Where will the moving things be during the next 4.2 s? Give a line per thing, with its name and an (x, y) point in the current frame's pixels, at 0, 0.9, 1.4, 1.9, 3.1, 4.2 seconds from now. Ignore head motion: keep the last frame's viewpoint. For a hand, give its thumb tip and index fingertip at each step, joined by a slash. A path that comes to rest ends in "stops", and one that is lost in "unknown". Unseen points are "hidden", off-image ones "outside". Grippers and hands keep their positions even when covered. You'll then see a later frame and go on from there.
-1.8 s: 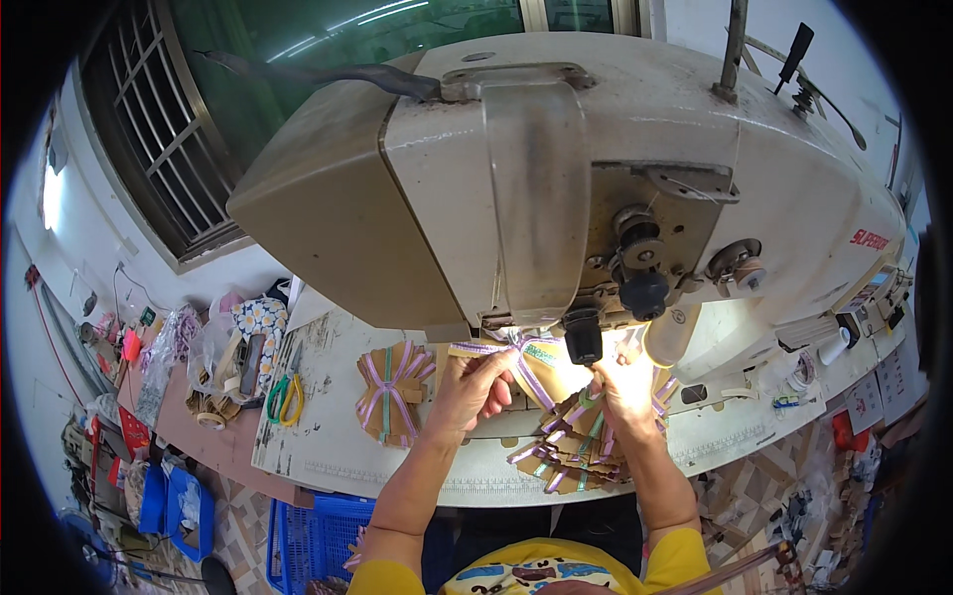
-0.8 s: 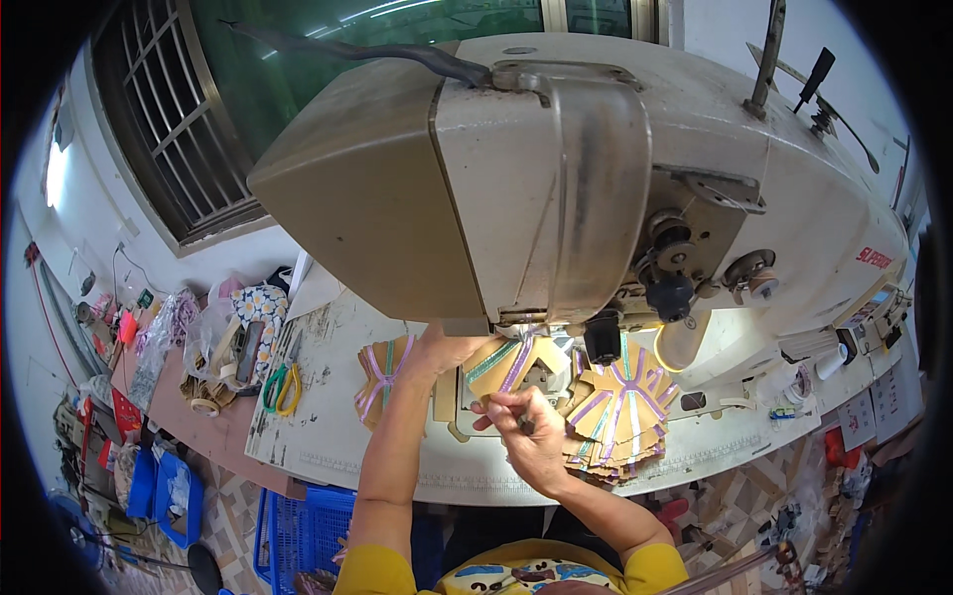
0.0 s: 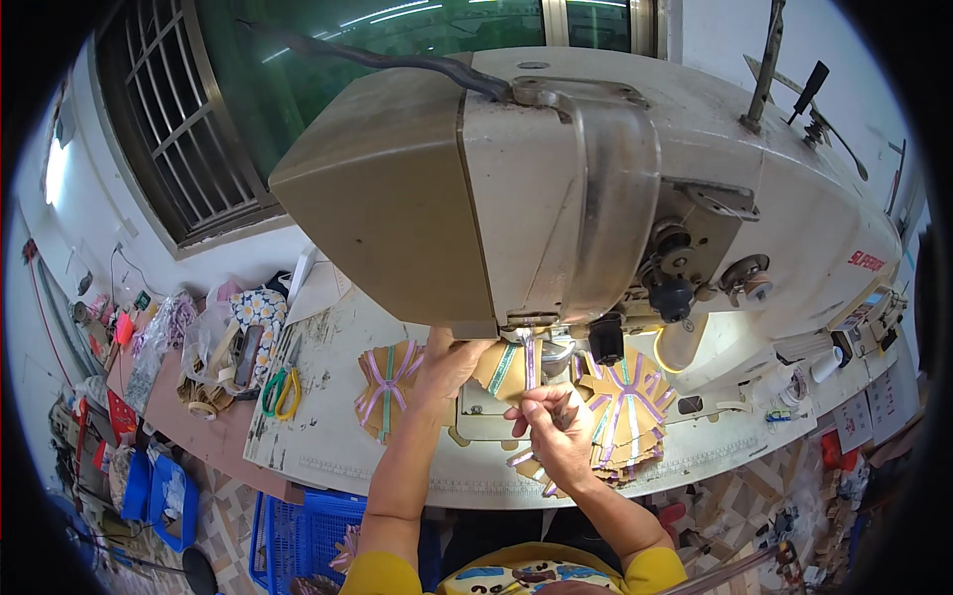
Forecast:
tan fabric piece with purple and green stripes: (514, 357) (515, 352) (476, 349) (440, 346) (537, 450) (601, 398)
small green-handled scissors: hidden hidden (565, 415) (551, 434) (595, 444) (654, 399)
left hand: (498, 331)/(494, 316) (486, 321)/(482, 329) (462, 287)/(465, 287) (440, 380)/(432, 349) (527, 452)/(531, 450) (596, 394)/(593, 392)
right hand: (529, 406)/(529, 399) (531, 372)/(520, 381) (530, 408)/(518, 414) (526, 424)/(516, 422) (564, 437)/(562, 435) (634, 383)/(631, 379)

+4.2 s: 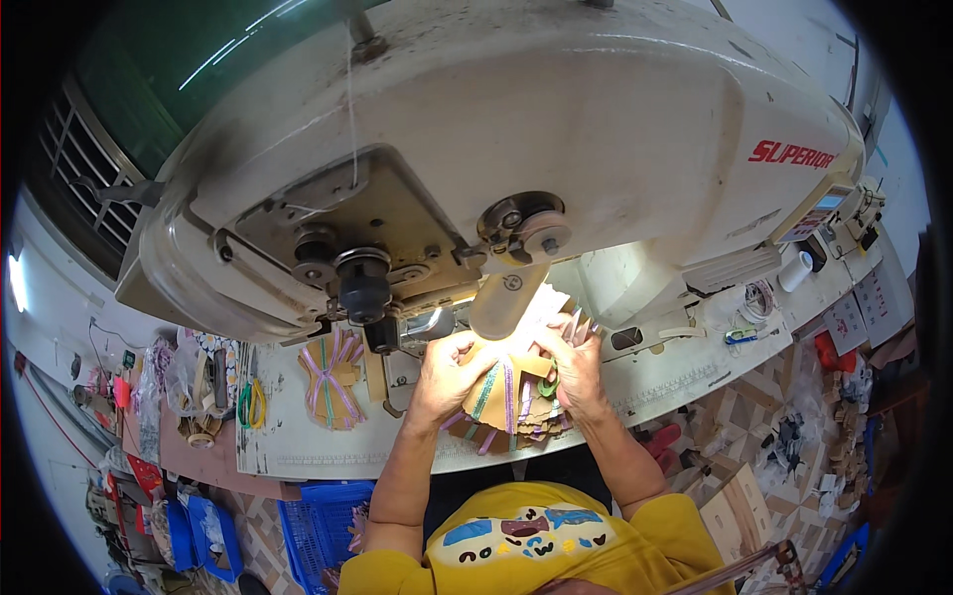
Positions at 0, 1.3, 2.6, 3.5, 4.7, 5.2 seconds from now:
tan fabric piece with purple and green stripes: (506, 354) (494, 359) (526, 359) (523, 342) (512, 347) (516, 348)
small green-handled scissors: (567, 345) (553, 398) (589, 388) (569, 364) stops
left hand: (497, 352)/(498, 348) (491, 374)/(497, 378) (516, 377)/(517, 357) (512, 360)/(514, 340) (515, 374)/(513, 350) (512, 375)/(511, 358)
right hand: (539, 332)/(537, 328) (520, 393)/(523, 375) (560, 371)/(562, 358) (543, 347)/(543, 342) (541, 357)/(541, 349) (542, 358)/(547, 349)

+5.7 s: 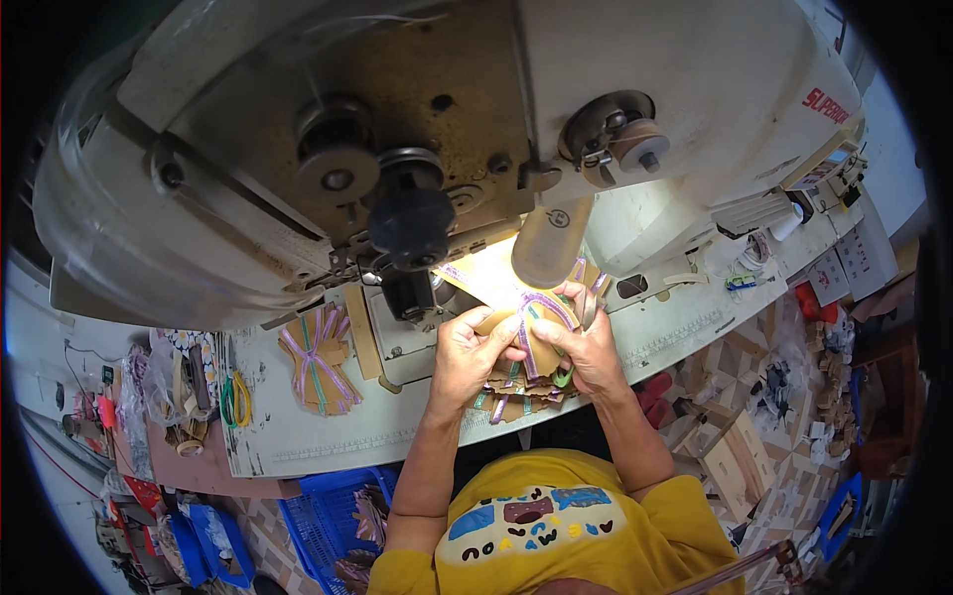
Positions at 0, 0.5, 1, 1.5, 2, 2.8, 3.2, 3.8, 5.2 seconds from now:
tan fabric piece with purple and green stripes: (529, 302) (533, 306) (534, 307) (454, 357) (411, 377) (413, 377) (412, 376) (411, 377) (361, 443)
small green-handled scissors: (585, 320) (582, 320) (580, 326) (514, 367) (472, 385) (471, 391) (468, 394) (465, 396) hidden
left hand: (516, 322)/(521, 313) (523, 325)/(526, 322) (525, 336)/(526, 319) (446, 371)/(456, 365) (409, 395)/(413, 384) (424, 404)/(414, 381) (409, 397)/(411, 382) (406, 396)/(408, 380) (338, 430)/(356, 431)
right hand: (542, 322)/(549, 296) (539, 333)/(545, 295) (540, 334)/(549, 300) (477, 373)/(485, 368) (439, 386)/(446, 380) (441, 389)/(447, 381) (438, 385)/(440, 383) (435, 387)/(438, 384) (429, 442)/(405, 438)

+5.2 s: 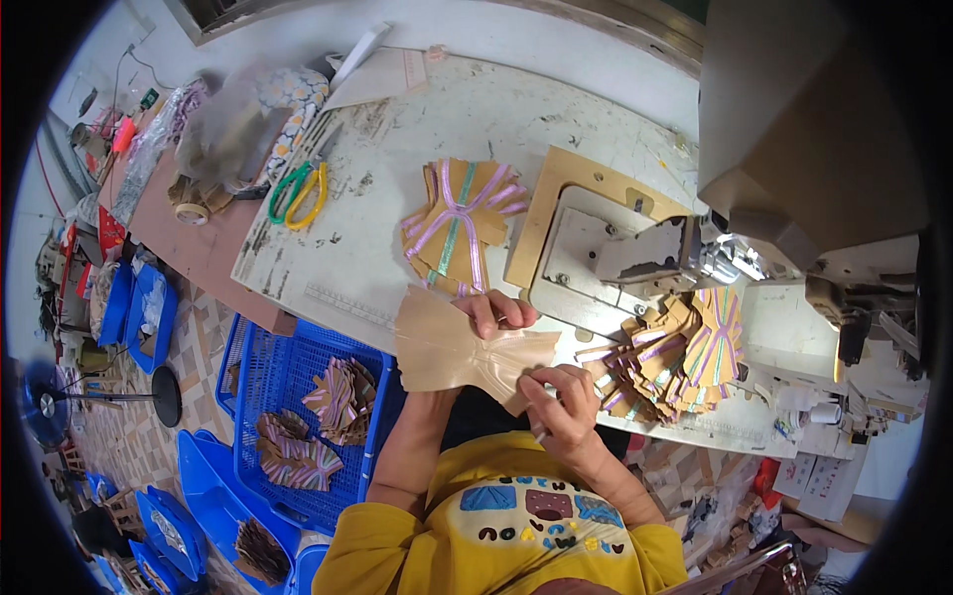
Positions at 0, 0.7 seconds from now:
tan fabric piece with purple and green stripes: (476, 354) (473, 228)
left hand: (469, 326)/(484, 338) (420, 221)/(405, 198)
right hand: (538, 393)/(531, 379) (572, 359)/(566, 348)

